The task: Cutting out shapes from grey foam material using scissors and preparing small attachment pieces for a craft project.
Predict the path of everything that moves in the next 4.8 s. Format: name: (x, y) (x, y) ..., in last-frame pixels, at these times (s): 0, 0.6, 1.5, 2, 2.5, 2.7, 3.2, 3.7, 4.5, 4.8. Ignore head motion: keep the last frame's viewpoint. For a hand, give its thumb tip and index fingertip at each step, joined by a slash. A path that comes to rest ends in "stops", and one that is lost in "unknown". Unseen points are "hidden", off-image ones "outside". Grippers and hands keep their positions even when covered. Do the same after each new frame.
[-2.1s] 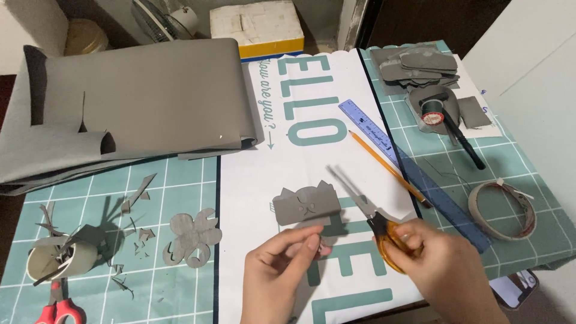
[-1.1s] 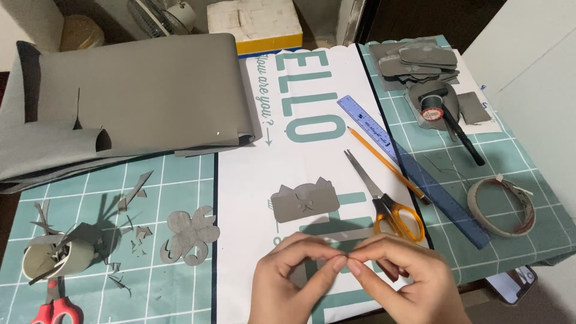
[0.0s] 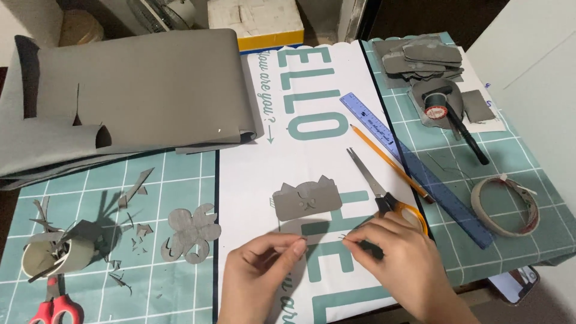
left hand: (302, 247)/(304, 241) (317, 257)/(318, 247) (309, 251)/(312, 243) (333, 262)/(333, 258) (309, 253)/(309, 245) (320, 251)/(319, 246) (309, 239)/(313, 230) (329, 248)/(335, 234) (350, 269)/(351, 255) (352, 265)/(351, 259)
right hand: (346, 243)/(353, 244) (354, 242)/(347, 234) (352, 246)/(355, 243) (338, 265)/(335, 253) (357, 252)/(357, 251) (345, 257)/(357, 256) (347, 247)/(352, 243) (351, 251)/(353, 250) (354, 257)/(353, 277) (364, 256)/(360, 253)

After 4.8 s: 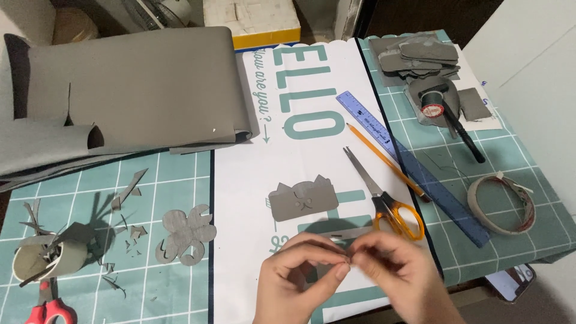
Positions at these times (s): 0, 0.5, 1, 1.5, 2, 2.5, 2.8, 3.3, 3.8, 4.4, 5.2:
orange-handled scissors: (378, 197) (388, 201) (366, 276) (356, 278) (355, 277) (356, 278) (392, 250) (398, 214) (394, 211) stops
tiny grey foam whisker piece: (349, 258) (347, 258) (345, 258) (342, 258) (343, 259) (345, 257) (347, 255) (352, 264) (357, 273) (346, 254) (336, 235)
left hand: (346, 266)/(345, 260) (333, 263)/(332, 253) (339, 259)/(339, 260) (341, 258)/(341, 265) (344, 259)/(341, 266) (345, 258)/(341, 266) (344, 260)/(342, 264) (331, 261)/(329, 259) (364, 280)/(363, 272) (353, 288)/(361, 275) (318, 240)/(318, 236)
right hand: (359, 256)/(355, 254) (405, 235)/(413, 218) (358, 322)/(362, 315) outside/(364, 320) (345, 321)/(360, 320) (345, 323)/(359, 320) (374, 275)/(375, 268) (413, 243)/(426, 216) (370, 281)/(356, 268) (352, 283)/(351, 286) (350, 241)/(346, 241)

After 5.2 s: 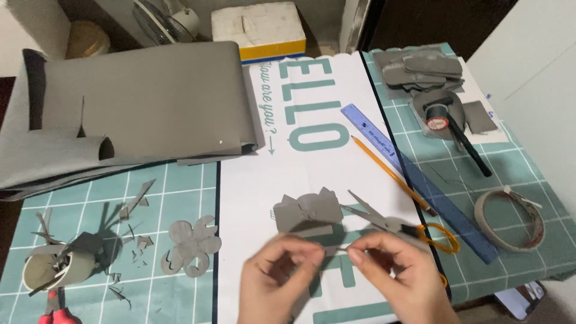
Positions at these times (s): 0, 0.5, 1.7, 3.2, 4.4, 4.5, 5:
white tape strip: hidden hidden hidden (524, 204) (517, 196) (520, 197) (438, 219)
tiny grey foam whisker piece: (340, 249) (334, 216) hidden hidden hidden hidden hidden
left hand: (322, 254)/(322, 250) (304, 232)/(295, 196) (181, 254)/(184, 247) (272, 255)/(274, 248) (274, 251)/(278, 245) (274, 250)/(278, 245) (343, 258)/(346, 236)
right hand: (355, 256)/(350, 255) (340, 216)/(339, 221) (383, 223)/(389, 224) (544, 200)/(528, 198) (520, 198)/(535, 210) (525, 201)/(536, 207) unknown

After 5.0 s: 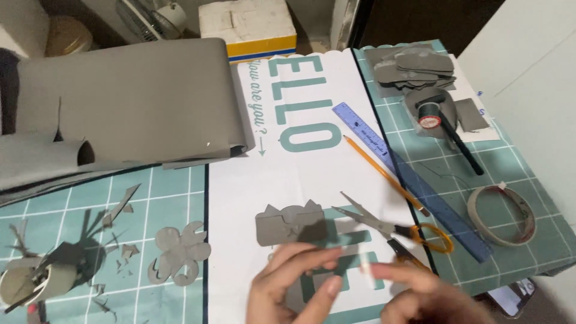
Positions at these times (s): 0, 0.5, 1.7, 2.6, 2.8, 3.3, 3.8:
orange-handled scissors: (390, 230) (390, 230) (417, 285) (368, 296) (365, 296) (365, 304) (370, 309)
white tape strip: (432, 225) (301, 268) (312, 267) (329, 268) (325, 261) (322, 256) (321, 252)
left hand: (337, 273)/(340, 249) (297, 271)/(298, 263) (309, 275)/(308, 265) (326, 267)/(323, 265) (321, 261)/(317, 260) (321, 257)/(314, 255) (319, 255)/(314, 251)

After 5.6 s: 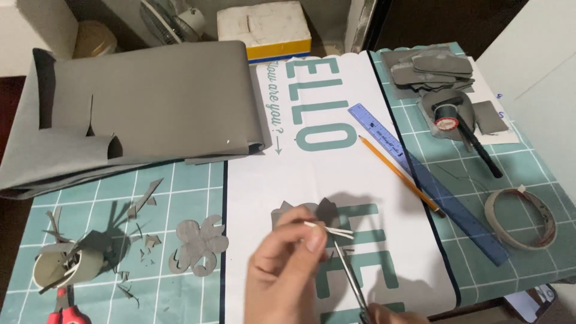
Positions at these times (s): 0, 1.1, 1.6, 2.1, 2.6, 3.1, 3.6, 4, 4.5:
orange-handled scissors: (360, 302) (355, 285) (354, 285) (353, 284) (384, 296) (388, 295) (420, 239) (395, 219) (395, 219)
white tape strip: (328, 229) (321, 228) (320, 226) (312, 224) (293, 171) (326, 185) (287, 187) (317, 222) (311, 237)
left hand: (322, 239)/(319, 232) (319, 241)/(314, 237) (317, 240)/(313, 237) (312, 236)/(309, 232) (296, 235)/(294, 176) (331, 270)/(331, 194) (309, 247)/(291, 189) (336, 287)/(318, 222) (329, 294)/(310, 233)
right hand: (340, 301)/(338, 320) (350, 322)/(363, 318) outside/(368, 316) outside/(365, 316) outside/(409, 283) outside/(430, 291) (422, 269)/(448, 257) (387, 274)/(380, 252) (340, 295)/(330, 285)

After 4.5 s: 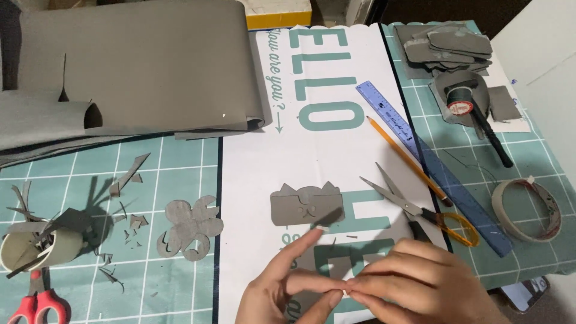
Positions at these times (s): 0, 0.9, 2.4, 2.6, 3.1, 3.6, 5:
white tape strip: (321, 228) (259, 193) (259, 176) (263, 176) (264, 171) (268, 173) (241, 182)
tiny grey foam whisker piece: hidden (324, 206) (356, 252) (357, 252) (355, 255) (350, 249) (351, 250)
left hand: (342, 291)/(320, 224) (284, 244)/(259, 196) (345, 258)/(257, 182) (346, 261)/(260, 181) (348, 262)/(264, 176) (343, 256)/(270, 178) (339, 258)/(240, 189)
right hand: (353, 292)/(343, 281) (329, 210)/(330, 196) (361, 257)/(364, 256) (361, 257)/(365, 252) (360, 260)/(380, 263) (358, 256)/(390, 252) (367, 256)/(368, 247)

